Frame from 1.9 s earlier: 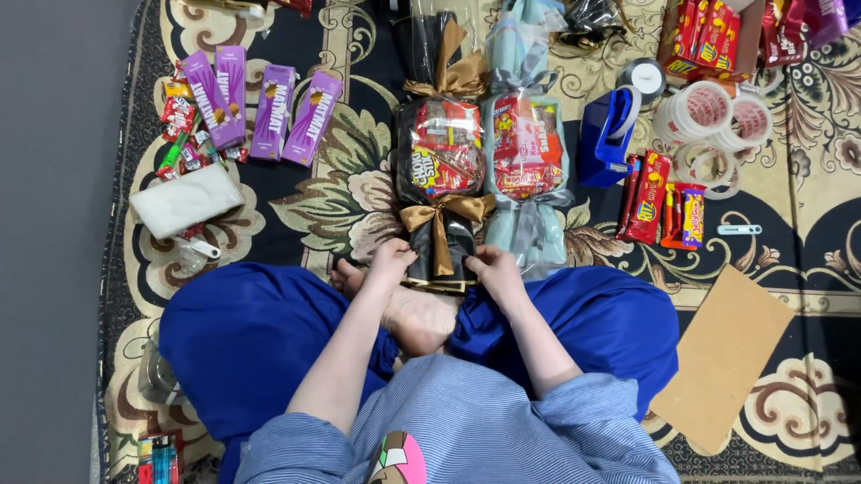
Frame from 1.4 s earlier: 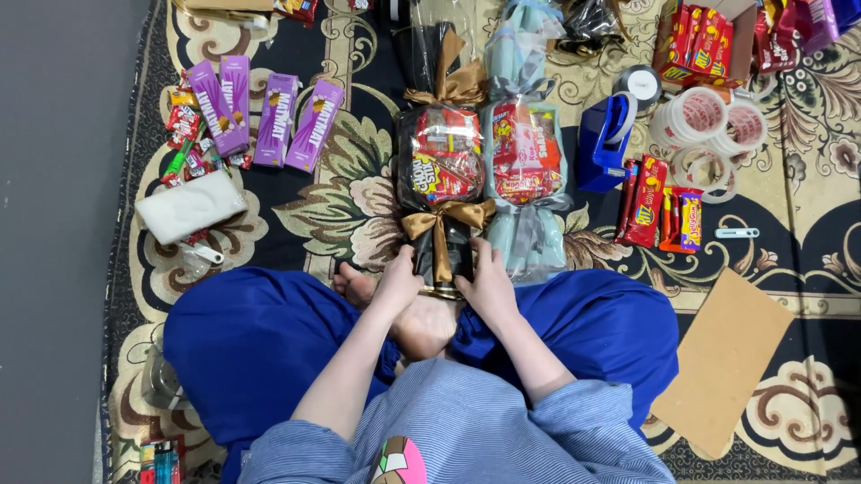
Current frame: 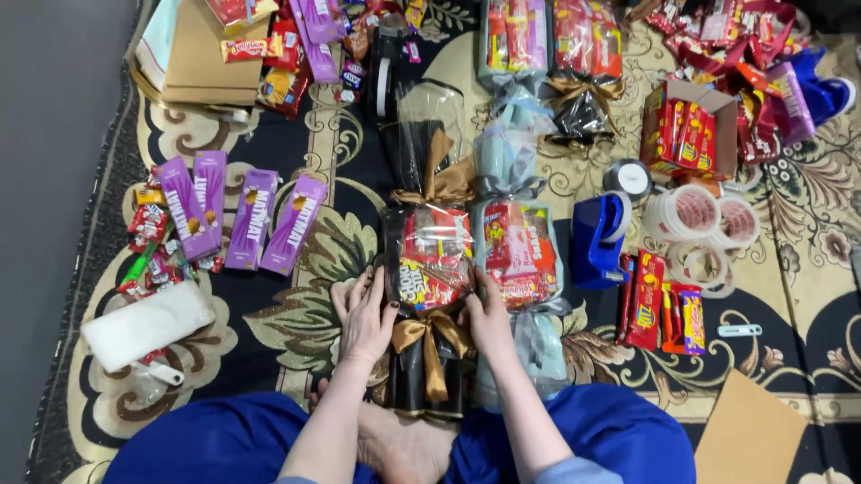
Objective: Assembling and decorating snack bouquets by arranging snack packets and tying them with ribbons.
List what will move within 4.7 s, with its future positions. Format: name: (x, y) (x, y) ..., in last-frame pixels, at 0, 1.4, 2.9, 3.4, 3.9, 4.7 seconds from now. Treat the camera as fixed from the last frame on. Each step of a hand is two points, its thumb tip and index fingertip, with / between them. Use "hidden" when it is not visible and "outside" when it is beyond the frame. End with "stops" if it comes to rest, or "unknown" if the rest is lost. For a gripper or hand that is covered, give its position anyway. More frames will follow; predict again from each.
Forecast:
right hand: (469, 298)/(475, 272) (464, 274)/(469, 272) (465, 225)/(463, 219) (445, 219)/(452, 214) (436, 205)/(445, 200) (426, 216)/(414, 219)

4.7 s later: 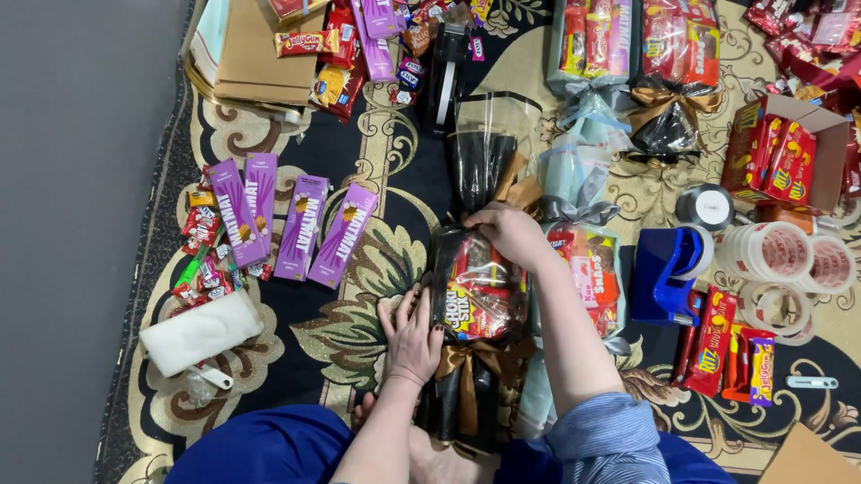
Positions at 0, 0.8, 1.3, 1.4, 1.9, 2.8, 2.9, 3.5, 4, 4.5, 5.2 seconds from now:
left hand: (440, 327)/(426, 287) (436, 326)/(424, 287) (430, 323)/(422, 283) (428, 321)/(425, 281) (468, 217)/(462, 210) (468, 218)/(468, 213) (472, 213)/(472, 207) (451, 240)/(452, 233) (469, 215)/(468, 212) (476, 226)/(474, 218) (450, 237)/(446, 231)
right hand: (483, 230)/(469, 231) (497, 228)/(495, 204) (525, 364)/(529, 336) (523, 351)/(524, 333) (510, 335)/(516, 314) (498, 343)/(522, 300) (498, 345)/(523, 302) (504, 342)/(525, 299) stops

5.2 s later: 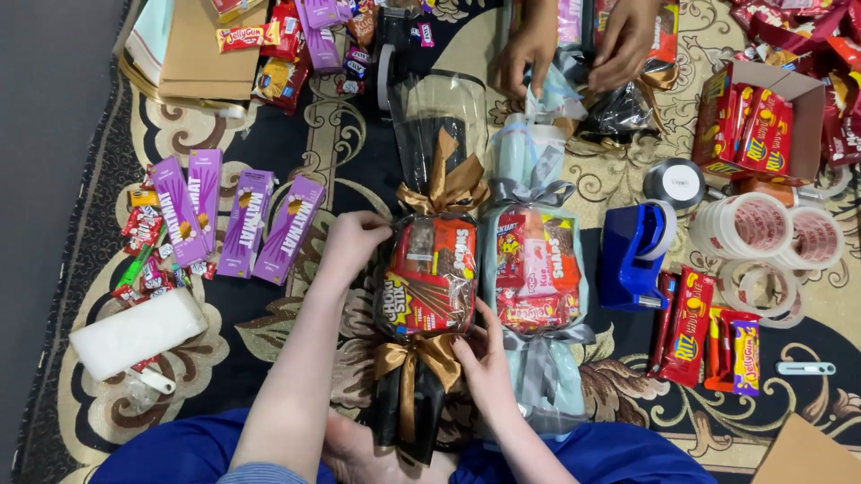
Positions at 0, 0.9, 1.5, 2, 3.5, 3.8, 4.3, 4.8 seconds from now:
left hand: (386, 233)/(386, 228) (375, 246)/(379, 240) (370, 241)/(382, 236) (370, 217)/(380, 222) (373, 211)/(381, 213) (372, 226)/(382, 217) (370, 245)/(374, 236) (370, 233)/(378, 225)
right hand: (455, 347)/(476, 301) (476, 332)/(478, 304) (475, 332)/(477, 305) (473, 335)/(478, 309) (476, 332)/(462, 313) (478, 327)/(465, 307) (479, 333)/(476, 312) (477, 324)/(458, 310)

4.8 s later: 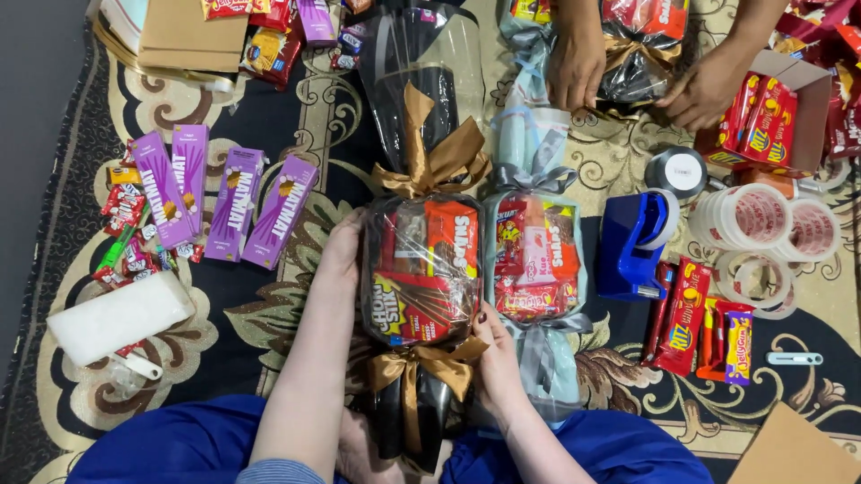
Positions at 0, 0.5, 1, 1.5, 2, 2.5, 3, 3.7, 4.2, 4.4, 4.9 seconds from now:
left hand: (368, 215)/(376, 207) (362, 204)/(369, 206) (372, 264)/(383, 254) (371, 273)/(393, 275) (369, 303)/(370, 297) (360, 320)/(365, 320) (365, 317)/(363, 319) (372, 366)/(384, 325) (371, 396)/(376, 361) (397, 412)/(391, 386) (413, 444)/(414, 436)
right hand: (480, 314)/(459, 299) (480, 318)/(464, 298) (480, 320)/(465, 307) (485, 322)/(475, 309) (492, 314)/(483, 312) (489, 310)/(480, 309) (481, 302)/(471, 295) (467, 342)/(486, 303) (454, 417)/(461, 400) (455, 422)/(461, 415) (441, 450)/(441, 441)

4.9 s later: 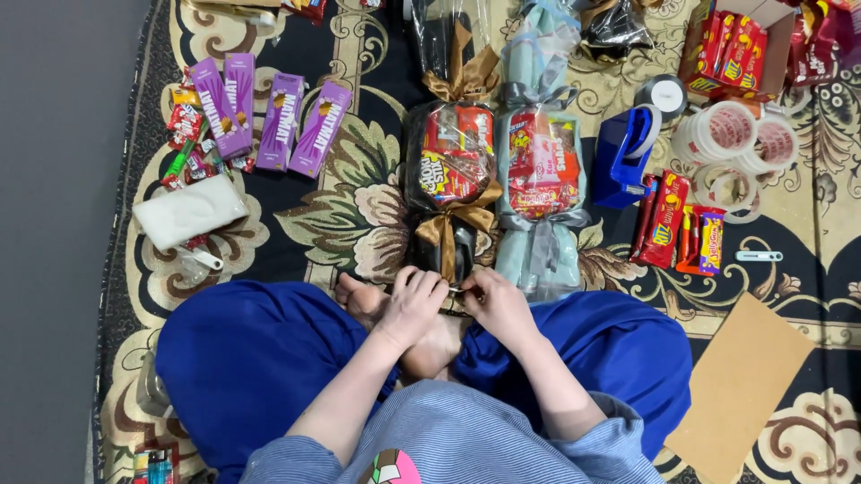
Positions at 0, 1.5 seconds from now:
left hand: (445, 289)/(445, 285) (422, 191)/(403, 182)
right hand: (467, 299)/(467, 291) (493, 200)/(490, 192)

